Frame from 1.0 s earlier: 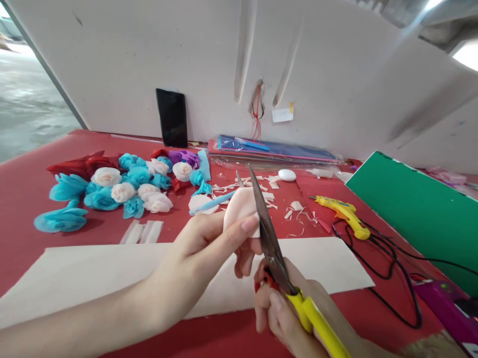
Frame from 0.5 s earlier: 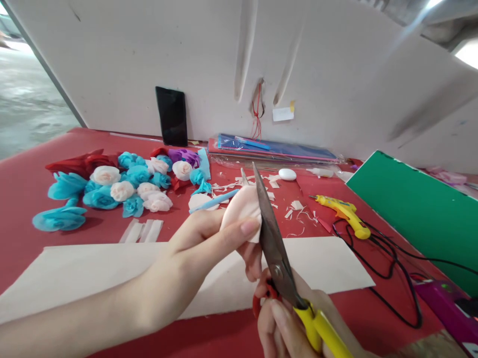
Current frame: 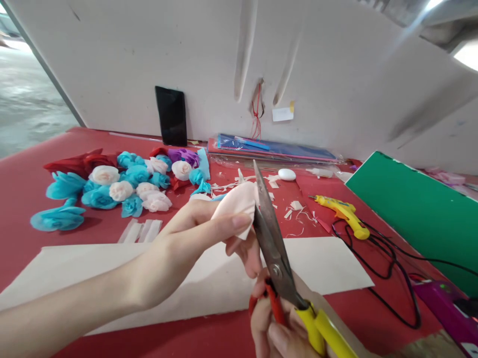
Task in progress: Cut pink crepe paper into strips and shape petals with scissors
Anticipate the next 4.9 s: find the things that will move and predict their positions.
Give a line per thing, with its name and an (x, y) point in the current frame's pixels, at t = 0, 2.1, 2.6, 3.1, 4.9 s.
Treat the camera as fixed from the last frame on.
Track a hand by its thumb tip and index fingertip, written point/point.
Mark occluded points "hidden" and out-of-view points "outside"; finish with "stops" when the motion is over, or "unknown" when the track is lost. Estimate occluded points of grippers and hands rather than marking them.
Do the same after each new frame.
scissors with yellow and red handles: (288, 288) hidden (288, 273) (290, 279) hidden
folded pink crepe paper petal stack: (238, 208) (232, 212) (233, 209) (227, 212) (228, 219)
left hand: (255, 214)/(248, 276) (245, 226)/(243, 271) (251, 210)/(225, 250) (248, 208)/(242, 261) (249, 215)/(248, 268)

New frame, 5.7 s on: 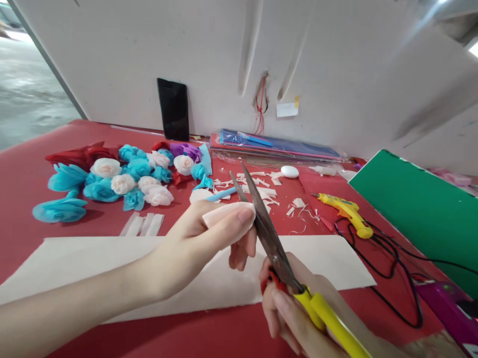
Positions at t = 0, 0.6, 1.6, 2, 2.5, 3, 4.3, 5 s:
scissors with yellow and red handles: (289, 278) (293, 262) (341, 233) (339, 224) (333, 226) (328, 235) (293, 288) (292, 288)
folded pink crepe paper petal stack: (230, 213) (233, 217) (267, 261) (273, 257) (273, 256) (266, 268) (236, 217) (237, 218)
left hand: (255, 210)/(247, 266) (258, 215)/(253, 270) (273, 246)/(278, 320) (280, 262)/(263, 289) (271, 248)/(253, 289) (285, 274)/(268, 316) (253, 221)/(242, 272) (254, 223)/(251, 265)
right hand: (263, 285)/(259, 283) (265, 272)/(263, 272) (280, 257)/(298, 231) (289, 241)/(300, 226) (281, 253)/(291, 235) (279, 263)/(289, 261) (262, 298)/(260, 287) (265, 294)/(263, 298)

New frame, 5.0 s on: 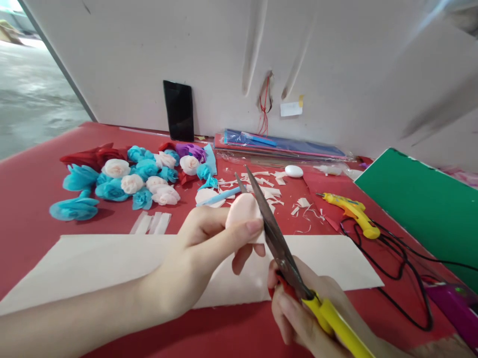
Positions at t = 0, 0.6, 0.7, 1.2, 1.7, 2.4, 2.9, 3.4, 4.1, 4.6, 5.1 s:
scissors with yellow and red handles: (299, 286) (299, 291) (301, 295) (299, 299) (301, 297) (324, 243) (323, 244) (341, 230) (345, 224) (324, 230) (326, 235)
folded pink crepe paper petal stack: (245, 217) (243, 219) (243, 220) (244, 221) (247, 231) (269, 281) (267, 279) (277, 247) (281, 270) (279, 245) (277, 248)
left hand: (262, 221)/(259, 262) (264, 228)/(256, 274) (264, 229)/(259, 277) (266, 230)/(264, 283) (267, 240)/(249, 290) (258, 268)/(242, 280) (269, 356)/(272, 259) (286, 254)/(276, 262) (284, 266)/(259, 299) (292, 248)/(281, 274) (291, 256)/(279, 285)
right hand: (273, 292)/(270, 295) (263, 297)/(269, 307) (261, 302)/(271, 309) (259, 310)/(260, 294) (263, 297)/(271, 301) (270, 286)/(285, 250) (271, 277)/(286, 246) (283, 257)/(304, 229) (299, 235)/(309, 222) (273, 266)/(292, 233) (275, 271)/(294, 236)

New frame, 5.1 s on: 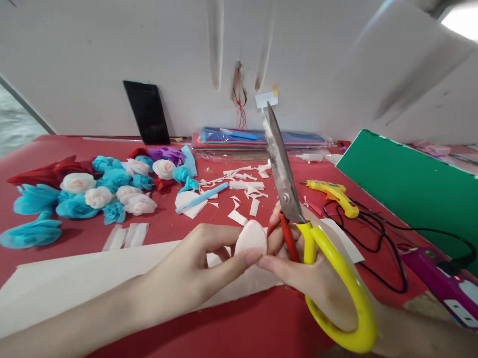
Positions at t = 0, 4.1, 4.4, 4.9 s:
scissors with yellow and red handles: (298, 222) (300, 246) (262, 233) (244, 256)
folded pink crepe paper petal stack: (251, 243) (210, 200) (218, 207) (224, 237)
left hand: (263, 249)/(254, 279) (216, 205)/(216, 240) (226, 215)/(228, 250) (234, 244)/(253, 253)
right hand: (251, 265)/(269, 228) (259, 244)/(260, 265) (266, 233)/(259, 230) (245, 259)/(241, 231)

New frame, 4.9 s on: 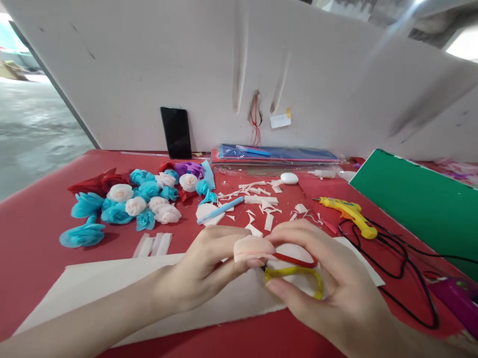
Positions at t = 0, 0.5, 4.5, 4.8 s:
folded pink crepe paper petal stack: (253, 250) (265, 249) (290, 281) (292, 282)
left hand: (264, 256)/(278, 267) (270, 259)/(282, 267) (257, 259)/(289, 287) (257, 270)/(284, 284)
right hand: (270, 272)/(269, 245) (279, 259)/(283, 263) (296, 287)/(326, 336) (297, 291)/(327, 344)

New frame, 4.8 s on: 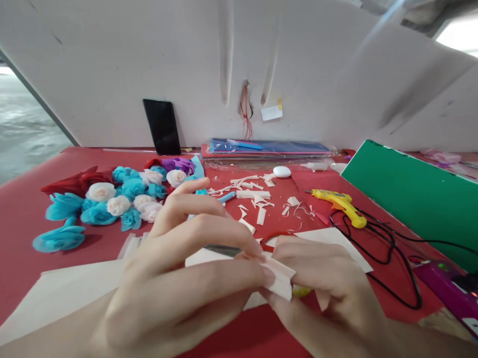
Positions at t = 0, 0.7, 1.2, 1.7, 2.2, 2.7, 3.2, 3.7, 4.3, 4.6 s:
folded pink crepe paper petal stack: (277, 276) (278, 280) (279, 278) (275, 283) (265, 262) (260, 260) (263, 267) (263, 263) (252, 240) (249, 227)
right hand: (283, 285)/(311, 338) (282, 284)/(302, 339) (273, 277)/(291, 330) (274, 287)/(282, 330) (263, 280)/(258, 311) (266, 281)/(254, 323) (272, 276)/(261, 316) (279, 275)/(287, 328) (259, 264)/(252, 277) (279, 257)/(270, 257)

